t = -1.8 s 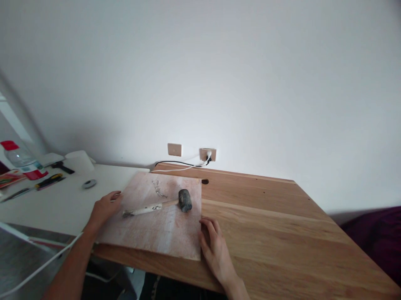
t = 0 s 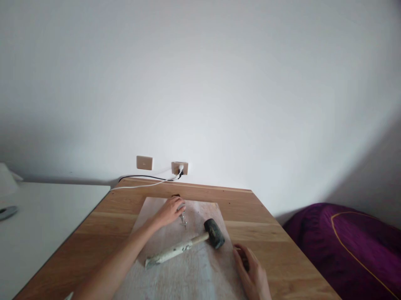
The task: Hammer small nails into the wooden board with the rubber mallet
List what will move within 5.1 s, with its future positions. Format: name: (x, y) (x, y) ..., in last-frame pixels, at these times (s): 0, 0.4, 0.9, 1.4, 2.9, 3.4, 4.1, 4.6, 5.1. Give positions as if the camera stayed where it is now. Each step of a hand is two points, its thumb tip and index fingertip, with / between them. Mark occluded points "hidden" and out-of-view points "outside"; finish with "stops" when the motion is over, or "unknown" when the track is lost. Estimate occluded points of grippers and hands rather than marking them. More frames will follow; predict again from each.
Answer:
rubber mallet: (193, 242) (193, 242) (195, 251) (230, 262) (223, 223) (224, 228) (222, 220) (221, 228) (219, 228)
left hand: (184, 206)/(185, 205) (182, 207)/(183, 207) (187, 217)/(190, 211) (186, 217)/(189, 212) stops
right hand: (235, 252)/(232, 248) (216, 251)/(213, 239) (196, 241)/(195, 256) (235, 264)/(223, 263) (214, 217)/(215, 221) (211, 219)/(211, 220) (210, 215)/(210, 218) stops

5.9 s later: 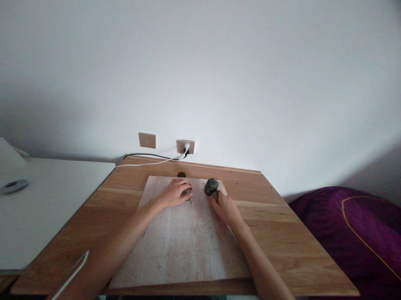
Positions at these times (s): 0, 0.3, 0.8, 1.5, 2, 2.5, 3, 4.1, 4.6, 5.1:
bunch of small nails: (187, 194) (187, 194) (187, 194) (188, 194) (187, 194) (188, 194) (187, 194) (193, 216) (191, 208) (191, 208)
left hand: (191, 194)/(192, 191) (191, 194)/(192, 191) (191, 194)/(192, 191) (191, 194)/(192, 191) (191, 194)/(192, 191) (191, 194)/(192, 191) (193, 195)/(192, 193) (193, 223)/(200, 209) (174, 215)/(185, 208) (174, 214)/(188, 211)

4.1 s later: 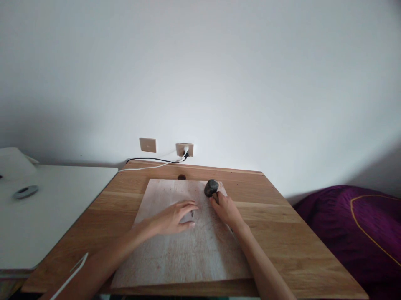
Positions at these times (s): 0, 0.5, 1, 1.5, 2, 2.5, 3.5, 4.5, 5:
rubber mallet: (222, 209) (222, 210) (222, 209) (222, 209) (222, 209) (223, 210) (252, 215) (228, 189) (231, 190)
left hand: (193, 224)/(199, 211) (174, 216)/(185, 210) (174, 215)/(188, 212) (171, 213)/(186, 212) (173, 210)/(177, 215) (172, 211)/(176, 215) (213, 184)/(213, 185) (208, 181)/(211, 182) (208, 180)/(211, 180)
right hand: (212, 198)/(213, 201) (213, 198)/(213, 201) (213, 198)/(214, 202) (213, 198)/(214, 202) (213, 198)/(213, 202) (213, 198)/(213, 201) (240, 191)/(237, 189) (221, 188)/(224, 187) (226, 188)/(226, 187)

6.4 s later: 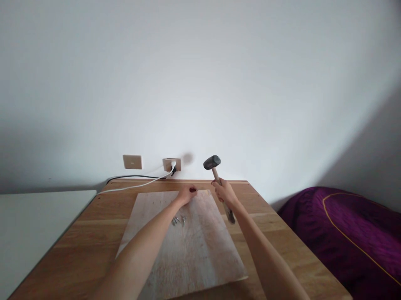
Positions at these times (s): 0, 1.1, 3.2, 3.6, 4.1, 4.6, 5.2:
rubber mallet: (220, 185) (222, 220) hidden (224, 215) (220, 214) (224, 211) (222, 211)
left hand: (195, 194)/(197, 193) (199, 198)/(200, 197) (201, 198)/(199, 198) stops
right hand: (213, 183)/(213, 185) (212, 214)/(218, 217) unknown

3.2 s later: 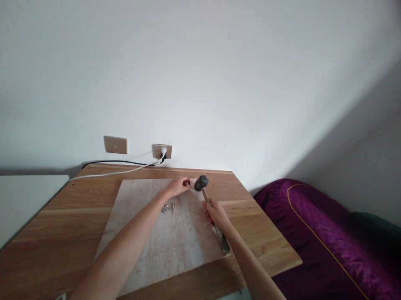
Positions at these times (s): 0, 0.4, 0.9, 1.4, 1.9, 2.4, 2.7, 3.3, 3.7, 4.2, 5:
rubber mallet: hidden (213, 203) (209, 201) (214, 198) (212, 199) (210, 192) (208, 203) (210, 199) (208, 200) (208, 202) (210, 197)
small nail: (190, 185) (190, 185) (190, 187) (190, 186) (190, 186) (189, 186) (190, 188) (189, 186) (189, 186) (189, 187) (188, 177)
left hand: (191, 187)/(189, 186) (189, 187)/(190, 186) (190, 190)/(189, 185) (189, 187)/(189, 187) (192, 188)/(190, 188) (190, 188)/(189, 189) (191, 191)/(190, 184) (187, 187)/(189, 188) (187, 187)/(189, 188) (187, 188)/(189, 189) (185, 181)/(189, 177)

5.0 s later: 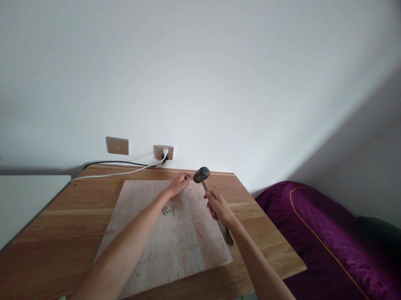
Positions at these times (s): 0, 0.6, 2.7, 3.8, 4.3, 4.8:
rubber mallet: (212, 199) (214, 212) (213, 214) (212, 213) (200, 205) (206, 201)
small nail: (190, 178) (188, 179) (185, 188) (184, 187) (182, 191) (183, 188)
left hand: (186, 183)/(190, 178) (187, 180)/(190, 180) (183, 189)/(185, 189) (182, 189)/(184, 190) (182, 192)/(184, 185) (184, 190)/(185, 189)
right hand: (205, 192)/(204, 199) (206, 203)/(207, 210) (208, 205)/(206, 213) (206, 204)/(205, 212) (194, 196)/(194, 204) (199, 193)/(198, 199)

